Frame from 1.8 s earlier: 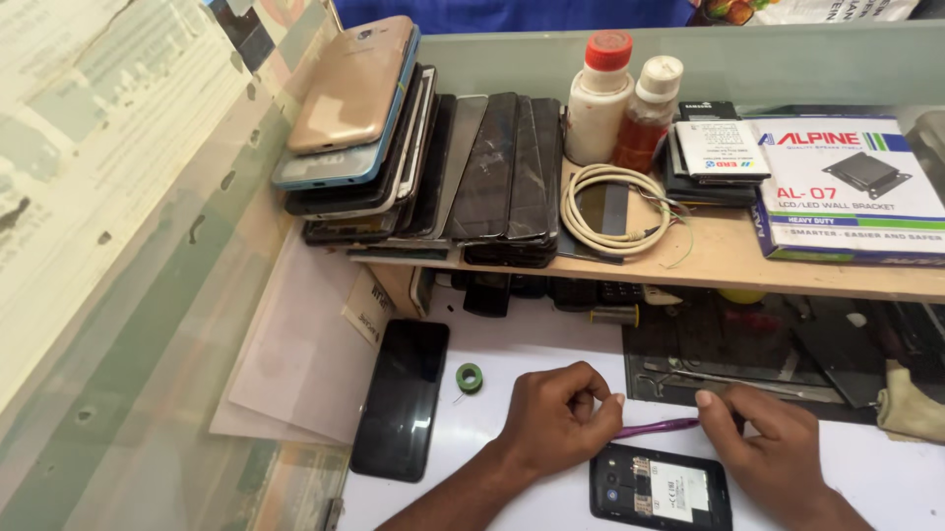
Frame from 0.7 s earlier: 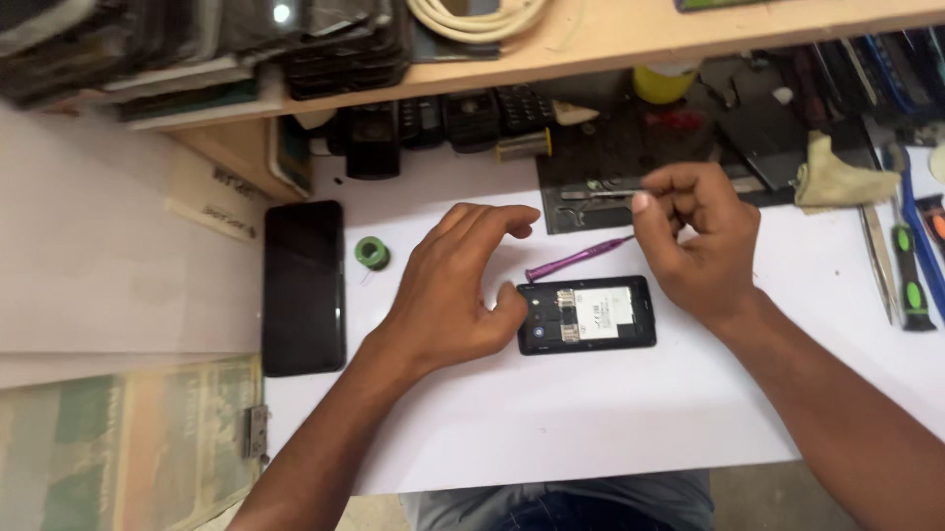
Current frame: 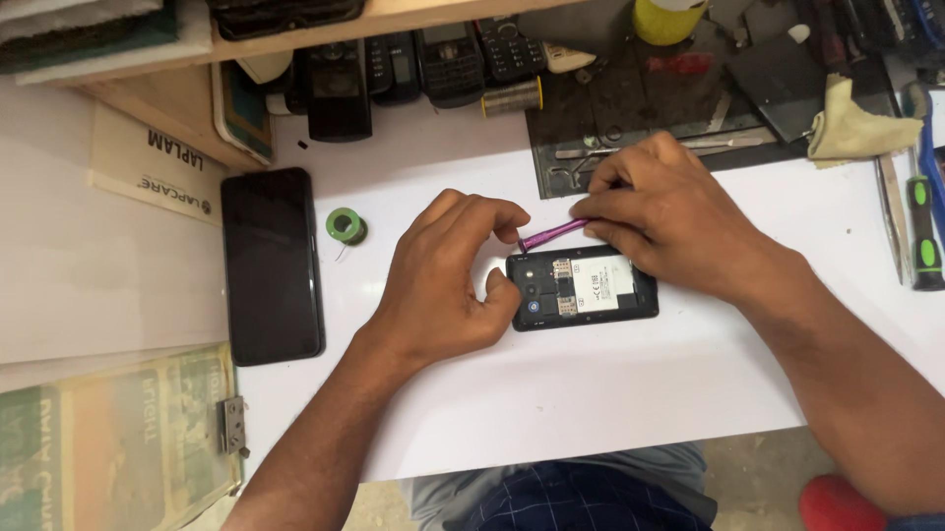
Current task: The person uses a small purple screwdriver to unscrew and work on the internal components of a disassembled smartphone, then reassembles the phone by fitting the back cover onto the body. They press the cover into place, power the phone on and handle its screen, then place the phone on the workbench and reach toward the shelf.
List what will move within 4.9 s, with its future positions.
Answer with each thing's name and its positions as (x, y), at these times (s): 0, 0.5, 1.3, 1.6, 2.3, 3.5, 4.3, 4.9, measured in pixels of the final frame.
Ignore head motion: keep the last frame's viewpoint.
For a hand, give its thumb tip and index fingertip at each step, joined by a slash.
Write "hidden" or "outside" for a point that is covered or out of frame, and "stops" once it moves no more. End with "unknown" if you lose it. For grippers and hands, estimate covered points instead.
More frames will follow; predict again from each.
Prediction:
black smartphone with exposed back: (582, 286) (584, 290) (558, 288) (576, 332) (584, 318) (624, 359) (619, 305) (623, 322)
small purple screwdriver: (579, 224) (725, 86) (706, 226) (644, 312) (697, 279) (680, 237) (700, 227) (700, 227)
left hand: (489, 280)/(514, 229) (548, 341)/(556, 240) (505, 327)/(504, 261) (527, 379)/(523, 309) (522, 371)/(497, 298) (559, 374)/(569, 323) (616, 330)/(598, 293) (562, 304)/(571, 302)
right hand: (589, 235)/(578, 215) (697, 121)/(725, 107) (687, 231)/(688, 236) (646, 325)/(627, 305) (641, 341)/(649, 272) (656, 254)/(659, 213) (631, 320)/(636, 286) (671, 278)/(649, 272)

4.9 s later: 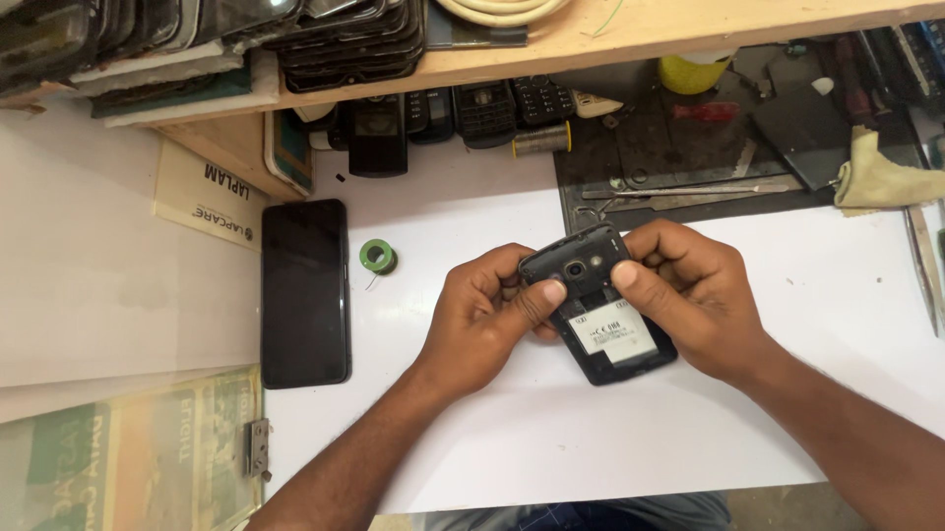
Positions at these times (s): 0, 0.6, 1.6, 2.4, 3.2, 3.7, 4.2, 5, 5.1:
black smartphone with exposed back: (598, 305) (575, 345) (526, 326) (525, 329) (529, 328) (528, 330) (526, 331) (524, 325) (523, 324)
small purple screwdriver: (648, 245) (648, 245) (622, 227) (636, 219) (618, 250) (615, 251) (617, 253) (615, 283) (611, 293)
left hand: (557, 289)/(564, 290) (568, 296)/(572, 299) (512, 258)/(521, 264) (514, 266)/(522, 271) (514, 275)/(529, 269) (515, 277)/(529, 272) stops
right hand: (626, 276)/(616, 273) (589, 313)/(591, 321) (635, 248)/(643, 233) (624, 226)/(628, 211) (619, 255)/(618, 239) (614, 257)/(612, 243) (617, 259)/(613, 245) (603, 283)/(606, 264) (598, 292)/(599, 277)

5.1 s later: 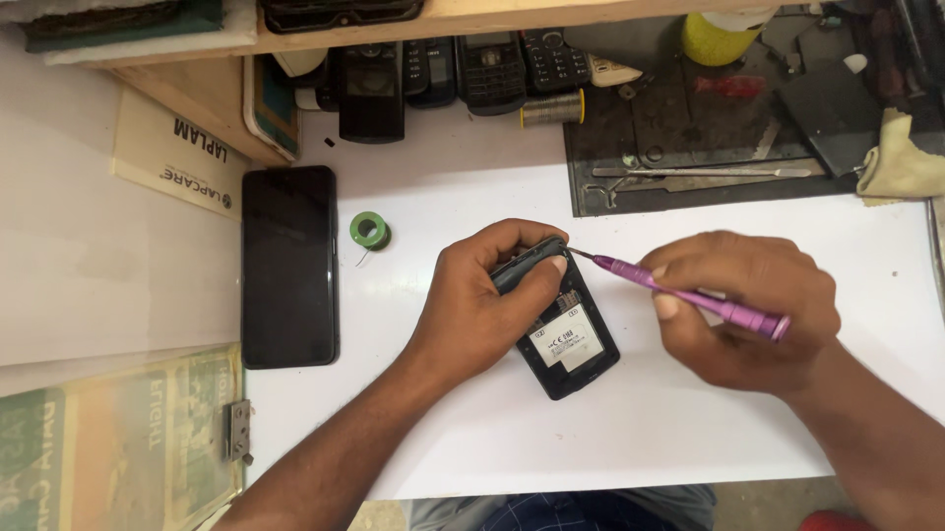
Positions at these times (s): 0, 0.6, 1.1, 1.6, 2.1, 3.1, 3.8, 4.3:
black smartphone with exposed back: (555, 320) (554, 270) (520, 254) (504, 239) (509, 230) (512, 214) (516, 216) (520, 220)
small purple screwdriver: (679, 291) (695, 320) (645, 292) (631, 296) stops
left hand: (556, 268)/(564, 253) (566, 258)/(561, 210) (544, 253)/(534, 206) (541, 258)/(532, 224) (554, 258)/(547, 219) (562, 252)/(555, 216) (565, 252)/(563, 214) (571, 255)/(569, 222)
right hand: (657, 288)/(662, 270) (678, 321)/(709, 301) (648, 294)/(656, 290) (626, 298)/(630, 291) (636, 308)/(637, 295) (622, 308)/(639, 282) (625, 306)/(641, 280) (640, 296)/(625, 293)

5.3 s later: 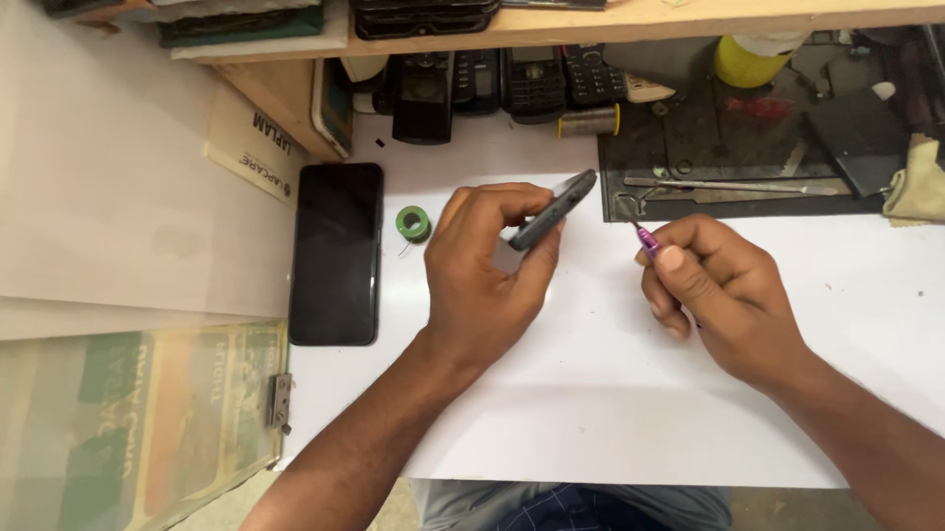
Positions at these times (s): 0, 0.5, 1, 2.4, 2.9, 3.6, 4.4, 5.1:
black smartphone with exposed back: (551, 212) (652, 274) (671, 263) (537, 232) (536, 231) (555, 220) (574, 221) (583, 210)
small purple screwdriver: (660, 258) (715, 273) (730, 262) (765, 151) (732, 204) (729, 202) (825, 209) (809, 230)
left hand: (557, 222)/(543, 200) (629, 283)/(646, 249) (668, 280)/(663, 256) (515, 183)/(550, 185) (518, 185)/(535, 203) (520, 183)/(537, 205) (531, 218)/(544, 207) (552, 192)/(560, 202)
right hand: (672, 255)/(653, 262) (668, 289)/(670, 246) (674, 275)/(680, 248) (735, 197)/(757, 127) (708, 194)/(691, 196) (704, 193)/(688, 192) (833, 183)/(765, 219) (815, 203)/(753, 242)

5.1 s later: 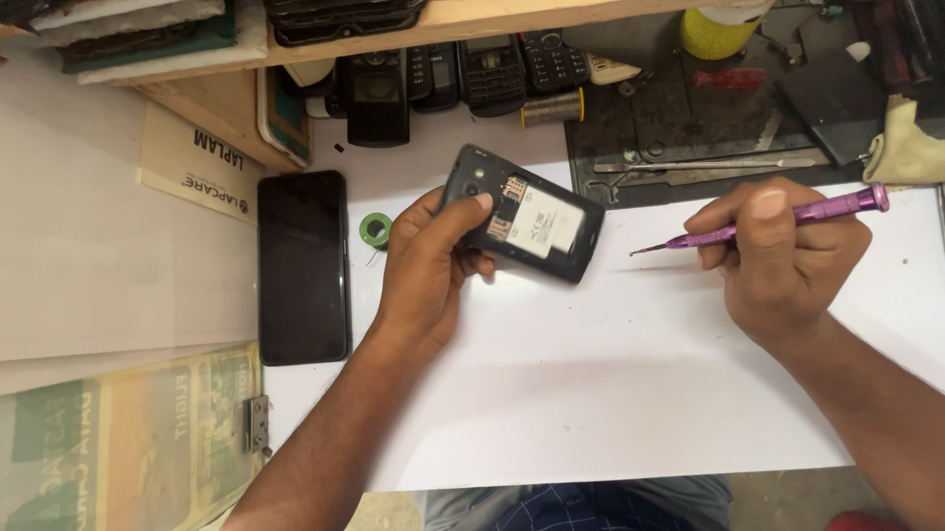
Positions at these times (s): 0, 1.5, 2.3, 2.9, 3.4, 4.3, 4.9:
black smartphone with exposed back: (521, 215) (596, 214) (498, 282) (520, 318) (517, 312) (523, 302) (524, 308)
small purple screwdriver: (762, 224) (704, 183) (737, 160) (662, 176) (649, 176) (663, 208) (640, 226)
left hand: (484, 198)/(496, 208) (512, 238)/(516, 213) (404, 184)/(450, 206) (503, 240)/(514, 231) (502, 245)/(507, 232) (517, 250)/(515, 229) (528, 256)/(525, 235)
right hand: (765, 196)/(707, 238) (685, 198)/(667, 189) (721, 161)/(698, 139) (643, 182)/(634, 153) (630, 185)/(622, 152) (667, 216)/(640, 201) (642, 234)/(611, 214)

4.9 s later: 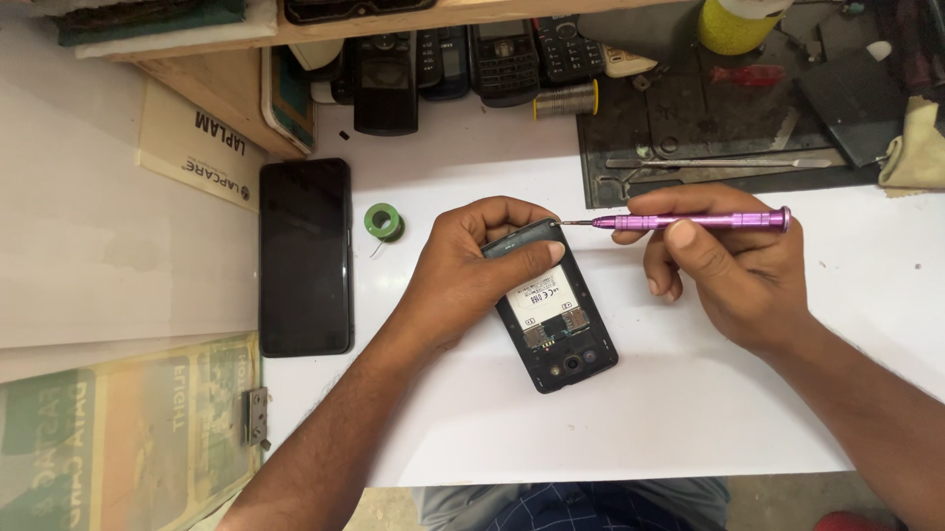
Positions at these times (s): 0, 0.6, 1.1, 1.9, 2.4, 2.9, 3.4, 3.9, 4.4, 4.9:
black smartphone with exposed back: (549, 307) (549, 310) (546, 315) (548, 318) (546, 318) (546, 318) (548, 317) (582, 306) (600, 297) (598, 296)
small purple screwdriver: (679, 223) (680, 225) (679, 245) (673, 250) (674, 255) (670, 264) (682, 245) (694, 234) (676, 234) (684, 237)
left hand: (556, 252)/(551, 229) (556, 254)/(555, 233) (554, 255)/(554, 237) (555, 255)/(554, 236) (554, 255)/(554, 237) (553, 257)/(553, 237) (554, 254)/(555, 242) (552, 279)/(530, 259) (562, 279)/(531, 253) (559, 257)/(561, 252)
right hand: (682, 231)/(647, 209) (684, 235)/(650, 212) (669, 255)/(642, 229) (659, 264)/(635, 236) (661, 265)/(636, 239) (654, 277)/(630, 251) (674, 252)/(651, 228) (690, 242)/(666, 216) (673, 242)/(648, 220) (678, 244)/(655, 224)

